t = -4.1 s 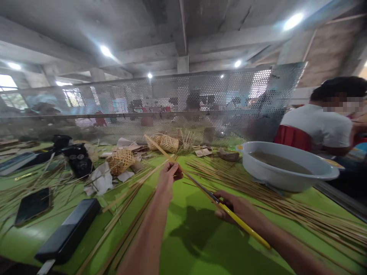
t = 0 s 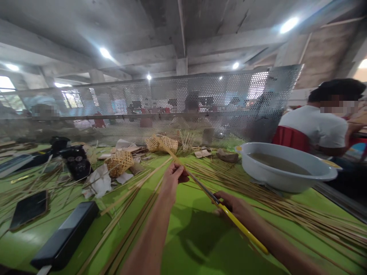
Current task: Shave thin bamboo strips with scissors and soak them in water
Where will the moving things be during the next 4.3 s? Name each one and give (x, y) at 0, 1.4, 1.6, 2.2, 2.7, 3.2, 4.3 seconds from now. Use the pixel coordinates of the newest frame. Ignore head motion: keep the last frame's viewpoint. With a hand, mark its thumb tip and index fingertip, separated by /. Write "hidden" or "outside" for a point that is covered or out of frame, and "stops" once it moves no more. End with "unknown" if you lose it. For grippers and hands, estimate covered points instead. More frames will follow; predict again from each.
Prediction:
left hand: (185, 166)/(182, 170) (180, 164)/(178, 168) (180, 165)/(180, 170) (167, 167)/(170, 164) (182, 165)/(180, 170) (185, 166)/(184, 171) (188, 168)/(187, 173)

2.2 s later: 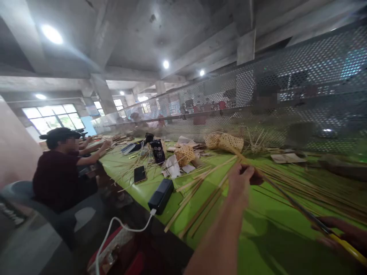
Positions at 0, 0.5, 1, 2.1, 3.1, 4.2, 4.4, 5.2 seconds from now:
yellow and red handled scissors: (326, 230) (327, 229) (325, 228) (324, 227) (329, 224) (328, 223) (328, 221) (333, 223)
thin bamboo strip: (256, 170) (253, 166) (259, 168) (262, 170) (284, 179) (278, 178) (281, 178) (285, 178)
left hand: (234, 162)/(236, 160) (255, 163)/(252, 168) (261, 164)/(257, 169) (264, 167)/(263, 173) (293, 178)/(285, 184) (279, 172)/(274, 178) (285, 175)/(280, 180) (289, 178)/(285, 184)

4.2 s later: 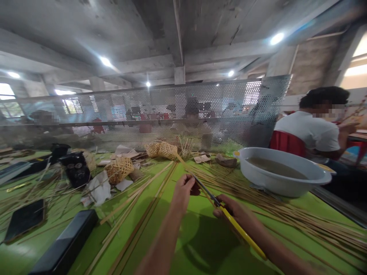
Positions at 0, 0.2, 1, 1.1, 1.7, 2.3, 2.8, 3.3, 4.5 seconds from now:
yellow and red handled scissors: (222, 208) (222, 207) (224, 206) (223, 206) (221, 213) (220, 212) (218, 209) (214, 208) (216, 182)
thin bamboo strip: (197, 181) (198, 181) (200, 180) (200, 180) (194, 188) (195, 189) (195, 189) (194, 189) (211, 200)
left hand: (196, 176)/(195, 182) (200, 178)/(198, 183) (202, 180)/(201, 185) (200, 178)/(199, 184) (178, 169)/(178, 174) (182, 171)/(181, 176) (183, 170)/(181, 177) (185, 171)/(183, 178) (210, 186)/(206, 188)
right hand: (211, 209)/(216, 210) (212, 209)/(216, 209) (212, 208)/(217, 209) (212, 209)/(217, 210) (212, 217)/(214, 215) (210, 216)/(212, 213) (208, 214)/(211, 209) (204, 209)/(208, 208) (209, 190)/(208, 179)

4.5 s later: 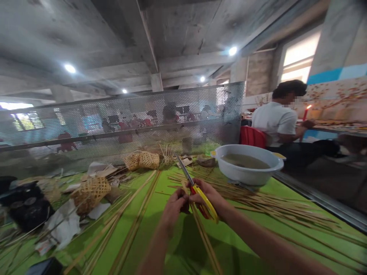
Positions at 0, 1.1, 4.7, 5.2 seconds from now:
yellow and red handled scissors: (197, 189) (193, 190) (192, 201) (193, 200)
thin bamboo strip: (138, 219) (138, 219) (139, 210) (139, 206)
left hand: (191, 195)/(188, 198) (187, 193)/(181, 200) (147, 200)/(144, 203) (141, 205)/(143, 205)
right hand: (191, 200)/(189, 187) (194, 204)/(187, 187) (185, 206)/(185, 208) (185, 204)/(187, 206)

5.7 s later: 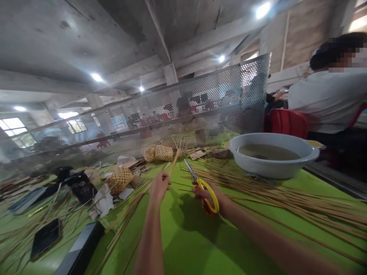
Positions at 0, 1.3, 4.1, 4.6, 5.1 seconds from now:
thin bamboo strip: hidden (185, 182) (183, 173) stops
thin bamboo strip: (165, 186) (184, 182) (187, 180) (188, 180) (190, 182)
left hand: (168, 177)/(169, 178) (175, 164)/(176, 163) (188, 168)/(186, 170) (189, 169)/(187, 171) (192, 171)/(190, 171)
right hand: (191, 190)/(194, 187) (194, 197)/(192, 186) (190, 191)/(192, 185) (193, 192)/(193, 187) (196, 192)/(197, 181)

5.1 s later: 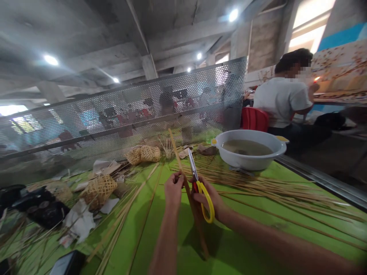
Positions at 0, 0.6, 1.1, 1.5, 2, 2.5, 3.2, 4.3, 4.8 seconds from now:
yellow and red handled scissors: (198, 186) (195, 187) (202, 177) (201, 179) (199, 181) (198, 194) (200, 198) stops
thin bamboo strip: (186, 186) (178, 179) (153, 186) (152, 210) stops
thin bamboo strip: (186, 186) (184, 183) (194, 179) (188, 175) (177, 172) (143, 177) (138, 175) stops
left hand: (187, 174)/(184, 174) (181, 178)/(176, 178) (148, 180)/(147, 179) (177, 172)/(179, 174) (179, 175)/(176, 175) (140, 175)/(137, 177) (142, 175)/(140, 177) stops
right hand: (194, 197)/(193, 184) (193, 196)/(190, 183) (196, 184)/(197, 173) (196, 187)/(193, 174) (192, 186)/(192, 176) (195, 203)/(191, 196) (196, 205)/(193, 203) (195, 208)/(192, 204) (194, 208)/(193, 205)

